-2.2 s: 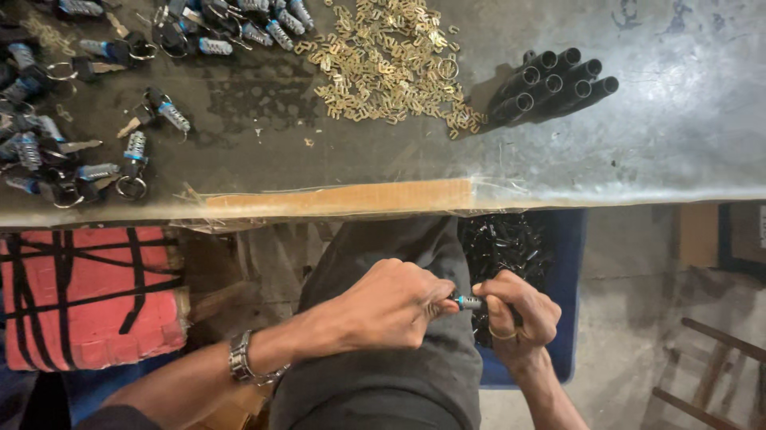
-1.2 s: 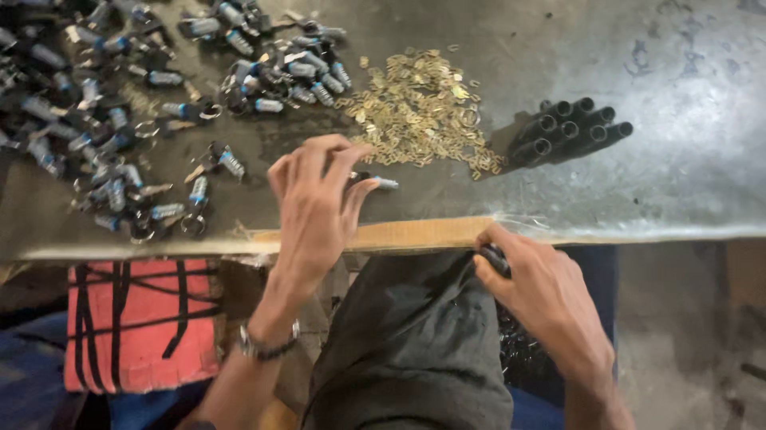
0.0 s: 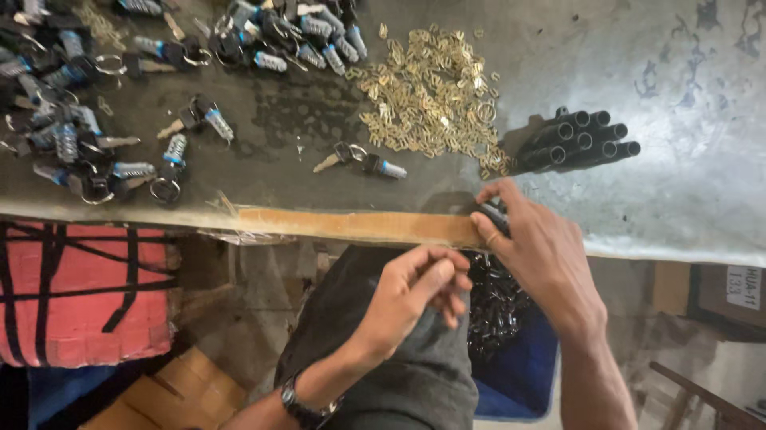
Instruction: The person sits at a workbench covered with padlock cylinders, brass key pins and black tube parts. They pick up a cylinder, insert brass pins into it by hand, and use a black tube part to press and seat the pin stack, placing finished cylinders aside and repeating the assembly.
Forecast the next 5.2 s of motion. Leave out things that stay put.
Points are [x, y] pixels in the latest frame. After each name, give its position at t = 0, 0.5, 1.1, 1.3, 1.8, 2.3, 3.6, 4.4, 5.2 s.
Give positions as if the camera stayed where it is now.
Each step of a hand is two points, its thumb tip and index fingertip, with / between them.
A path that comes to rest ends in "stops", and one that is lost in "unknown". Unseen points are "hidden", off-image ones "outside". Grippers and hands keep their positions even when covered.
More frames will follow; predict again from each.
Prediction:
lock cylinder with keys: [378, 166] [378, 166] [378, 166] [378, 166] [378, 166] [378, 166] [378, 166] [436, 266] [453, 295]
black tube lock housing: [494, 219] [510, 220] [558, 259] [560, 298] [534, 312] [513, 310] [493, 308] [465, 278] [498, 302]
small silver metal insert: hidden [483, 204] [470, 237] [466, 250] [511, 304] [512, 311] hidden hidden hidden
left hand: [446, 265]/[465, 266] [443, 281]/[451, 281] [468, 208]/[474, 194] [464, 243]/[466, 234] [505, 314]/[509, 292] [512, 328]/[517, 302] [373, 173]/[380, 140] [424, 292]/[421, 258] [442, 290]/[436, 326]
right hand: [482, 220]/[494, 195] [486, 224]/[505, 198] [542, 267]/[560, 247] [554, 314]/[564, 285] [536, 328]/[534, 298] [510, 324]/[517, 299] [493, 325]/[489, 292] [427, 276]/[436, 258] [508, 303]/[494, 282]

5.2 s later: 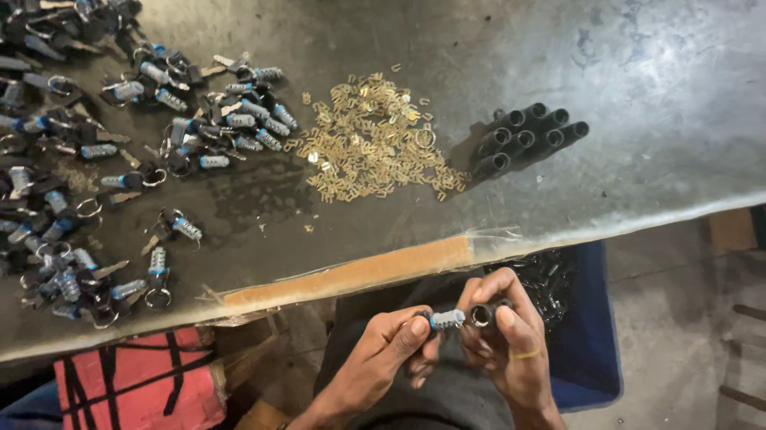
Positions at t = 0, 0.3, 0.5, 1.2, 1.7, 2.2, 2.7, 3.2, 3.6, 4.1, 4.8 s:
black tube lock housing: [487, 315] [489, 315] [493, 319] [559, 344] hidden hidden hidden hidden hidden hidden hidden
lock cylinder with keys: [180, 223] [180, 223] [180, 223] [180, 223] [260, 245] [443, 295] [441, 288] [435, 287] [434, 289] stops
left hand: [424, 320]/[431, 354] [435, 323]/[432, 352] [444, 330]/[431, 337] [342, 314]/[347, 294] [275, 259]/[267, 238] [283, 213]/[303, 182] [300, 252]/[321, 232] [300, 271]/[315, 252] [300, 265]/[310, 243] [328, 280]/[325, 251] [317, 268]/[321, 252]
right hand: [493, 316]/[481, 294] [501, 314]/[487, 306] [498, 313]/[489, 310] [555, 316]/[567, 302] [412, 326]/[420, 291] [436, 305]/[416, 293] [438, 298]/[420, 295] [433, 298]/[415, 295] [430, 298]/[414, 298] [429, 298]/[413, 298] [426, 301]/[409, 302]

